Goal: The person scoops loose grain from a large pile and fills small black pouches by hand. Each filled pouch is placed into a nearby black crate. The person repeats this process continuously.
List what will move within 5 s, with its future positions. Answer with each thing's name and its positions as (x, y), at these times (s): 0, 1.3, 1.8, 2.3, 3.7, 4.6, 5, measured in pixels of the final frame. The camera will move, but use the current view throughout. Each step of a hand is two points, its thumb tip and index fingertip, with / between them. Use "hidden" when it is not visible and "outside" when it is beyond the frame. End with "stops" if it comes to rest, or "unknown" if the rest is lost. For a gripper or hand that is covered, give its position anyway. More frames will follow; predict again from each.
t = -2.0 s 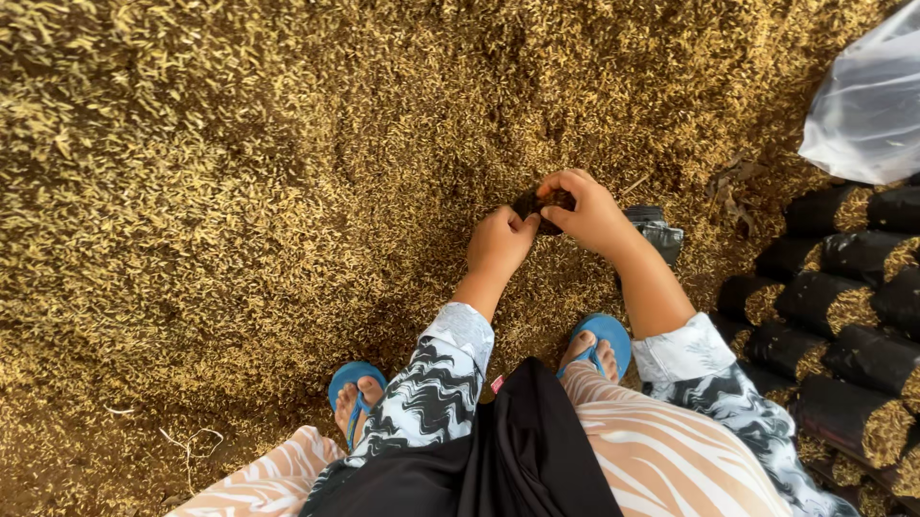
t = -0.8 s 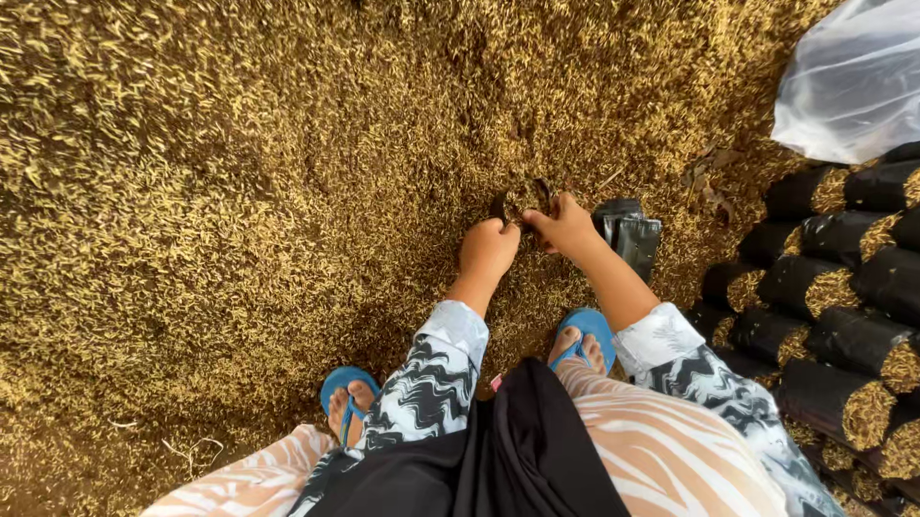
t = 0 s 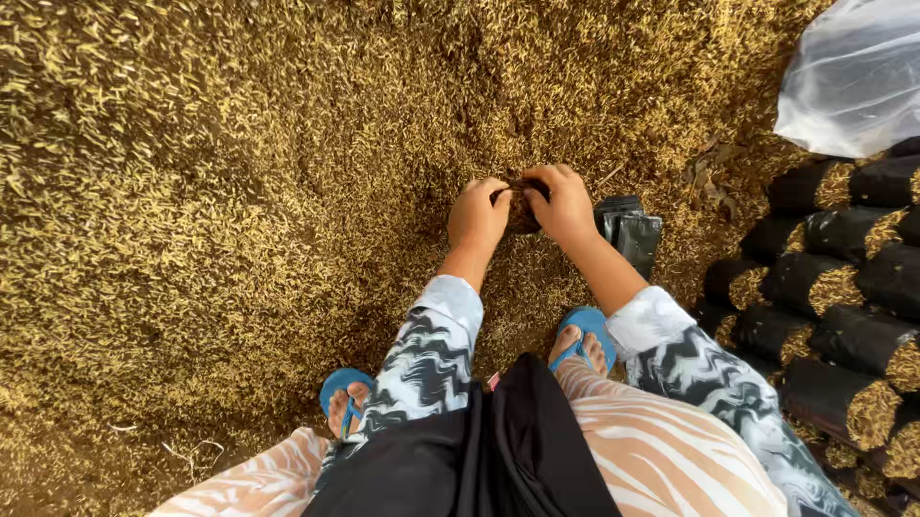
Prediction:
small black plastic pouch: (519, 208) (505, 211) (510, 223) (523, 210) (492, 213) (497, 215) (511, 214)
left hand: (508, 191)/(503, 187) (458, 188)/(462, 184) (506, 216)/(497, 226) (508, 191)/(500, 184) (459, 198)/(448, 207) (457, 209)/(453, 211) (503, 213)/(494, 226)
right hand: (527, 190)/(526, 173) (522, 201)/(517, 197) (513, 242)/(515, 201) (535, 190)/(542, 172) (496, 190)/(499, 165) (509, 213)/(502, 191) (515, 243)/(514, 201)

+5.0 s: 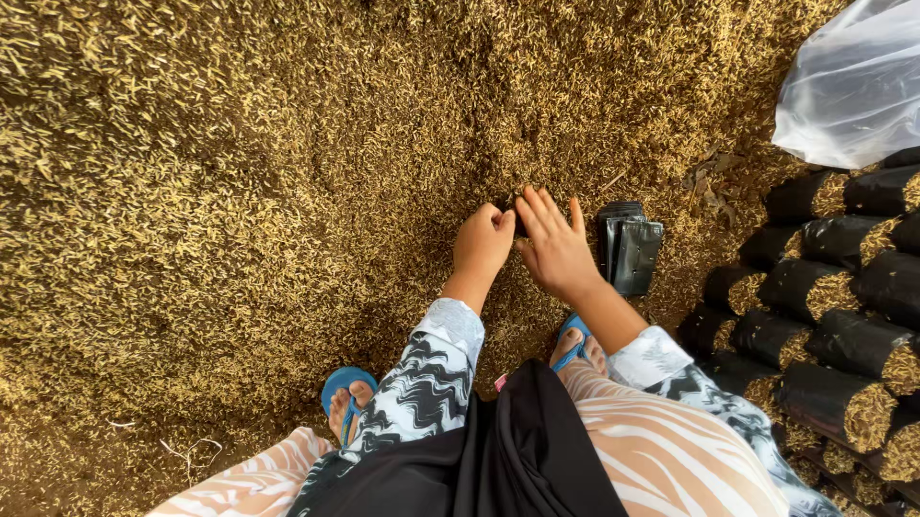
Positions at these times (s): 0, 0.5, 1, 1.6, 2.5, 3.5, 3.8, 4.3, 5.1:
small black plastic pouch: (517, 215) (528, 211) (526, 219) (521, 219) (710, 285) hidden hidden hidden hidden
left hand: (511, 214)/(501, 227) (519, 194)/(511, 189) (516, 212)/(500, 202) (515, 213)/(503, 227) (630, 227)/(620, 231) (675, 318)/(675, 310) (607, 296)/(607, 290) (549, 268)/(549, 264) (550, 249)/(536, 230)
right hand: (522, 243)/(522, 202) (536, 189)/(536, 177) (552, 234)/(545, 203) (548, 250)/(527, 213) (697, 321)/(748, 257) outside (764, 192)/(768, 198) (628, 276)/(646, 278) (557, 235)/(554, 235)

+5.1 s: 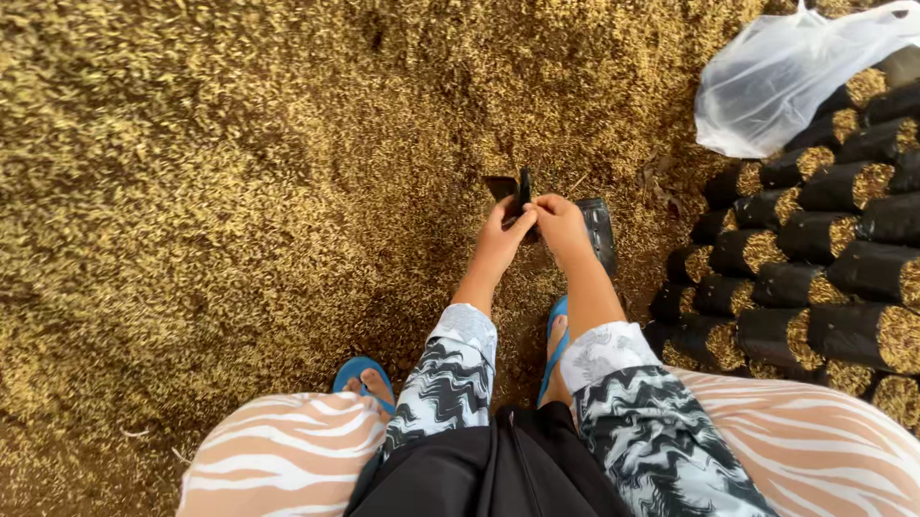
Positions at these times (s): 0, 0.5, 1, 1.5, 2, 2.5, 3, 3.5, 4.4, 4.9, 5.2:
small black plastic pouch: (506, 194) (488, 231) (513, 224) (539, 217) (513, 219) (498, 217) (513, 222) (529, 227) (484, 228) (468, 217) (477, 229)
flat black plastic pouch: (526, 198) (526, 213) (597, 233) (593, 219) (593, 219) (593, 219) hidden hidden hidden hidden hidden
flat black plastic pouch: hidden hidden hidden hidden hidden (535, 229) (590, 235) (599, 234) stops
left hand: (528, 212)/(517, 204) (472, 224)/(477, 225) (509, 232)/(505, 223) (537, 212)/(537, 205) (501, 206)/(501, 213) (484, 203)/(485, 216) (512, 217)/(513, 215) (534, 230)/(518, 215) (472, 230)/(472, 238) (470, 248)/(455, 244) (465, 253)/(465, 255)
right hand: (533, 206)/(531, 208) (535, 202)/(531, 195) (599, 227)/(612, 231) (550, 209)/(548, 209) (512, 217)/(514, 219) (540, 208)/(541, 209) (602, 229)/(608, 229) (528, 214)/(533, 216) (483, 210)/(492, 208) (477, 222)/(478, 223) (487, 222)/(486, 218)

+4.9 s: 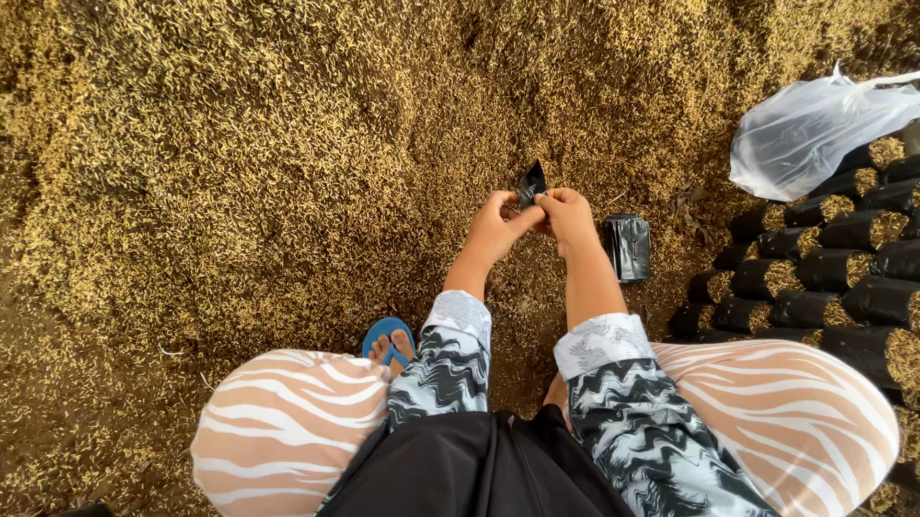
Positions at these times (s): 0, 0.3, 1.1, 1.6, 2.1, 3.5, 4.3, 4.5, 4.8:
small black plastic pouch: (532, 188) (538, 201) (533, 200) (531, 189) (528, 186) (526, 205) (539, 190) (540, 189) (541, 142)
left hand: (532, 212)/(517, 209) (528, 215)/(525, 219) (537, 197)/(534, 202) (515, 186)/(512, 192) (524, 196)/(514, 170) (497, 199)/(499, 201) (514, 194)/(514, 183) (516, 202)/(521, 195) (518, 194)/(524, 187)
right hand: (538, 196)/(537, 198) (544, 199)/(543, 198) (542, 189)/(538, 192) (532, 182)/(544, 177) (541, 195)/(547, 174) (559, 202)/(551, 194) (544, 162)/(543, 185) (559, 158)/(545, 169) (538, 124)/(537, 145)

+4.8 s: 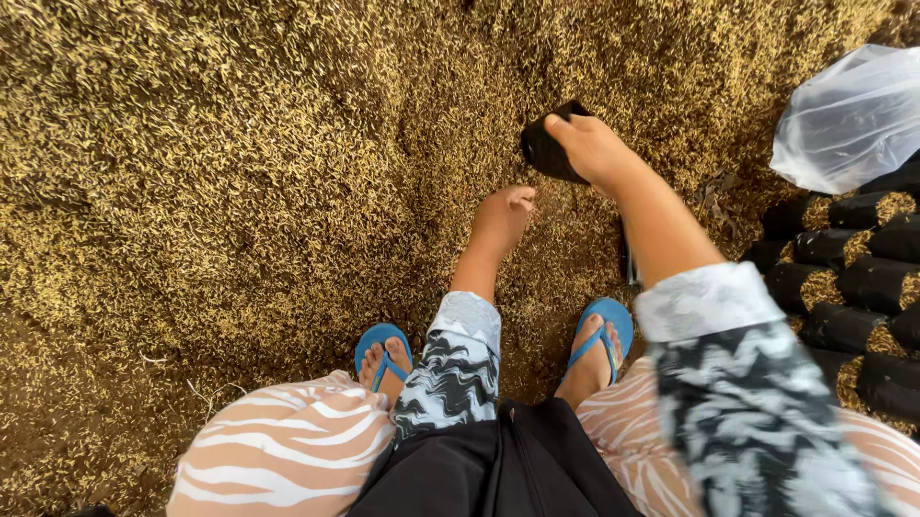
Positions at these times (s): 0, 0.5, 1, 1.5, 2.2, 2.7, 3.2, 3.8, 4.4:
small black plastic pouch: (553, 144) (576, 198) (568, 201) (569, 208) (527, 186) (513, 193) (514, 185) (525, 189) (525, 198)
left hand: (524, 200)/(532, 190) (551, 171)/(545, 179) (543, 190)/(535, 173) (549, 182)/(546, 182) (513, 177)/(507, 179) (499, 184)/(488, 184) (500, 175)/(490, 179) (512, 177)/(502, 179) (514, 184)/(504, 189)
right hand: (551, 123)/(548, 146) (595, 242)/(602, 243) (580, 182)/(568, 196) (587, 182)/(566, 193) (582, 192)/(565, 193) (500, 236)/(497, 227) (508, 331)/(488, 312) (554, 184)/(553, 164) (599, 174)/(582, 151)

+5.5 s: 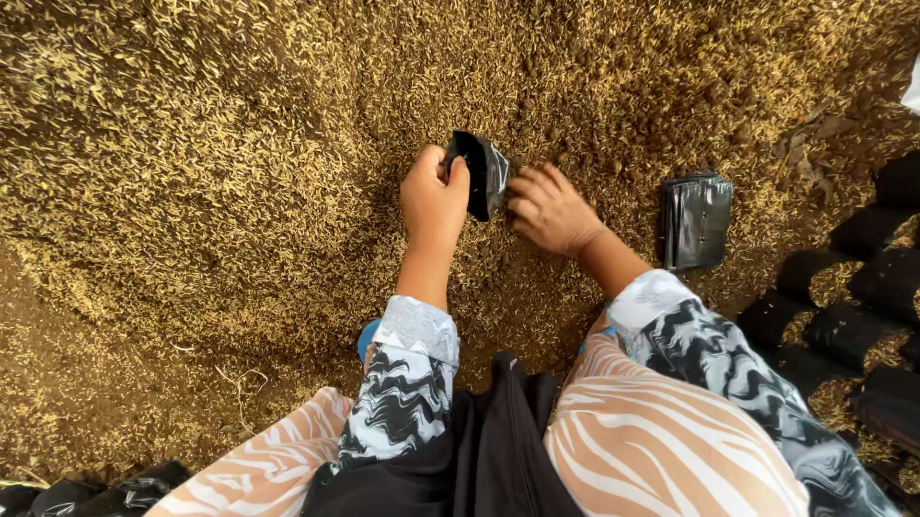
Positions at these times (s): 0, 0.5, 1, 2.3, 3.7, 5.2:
small black plastic pouch: (479, 175) (517, 197) (534, 192) (545, 204) hidden (541, 209)
left hand: (460, 159)/(453, 172) (503, 186)/(496, 187) (524, 187)/(516, 186) (532, 189)/(525, 186) (541, 223)/(533, 214) (522, 201)/(519, 203)
right hand: (517, 212)/(516, 194) (544, 185)/(518, 155) (553, 209)/(545, 204) (573, 152)/(570, 142) (440, 223)/(418, 206) (546, 156)/(544, 130)

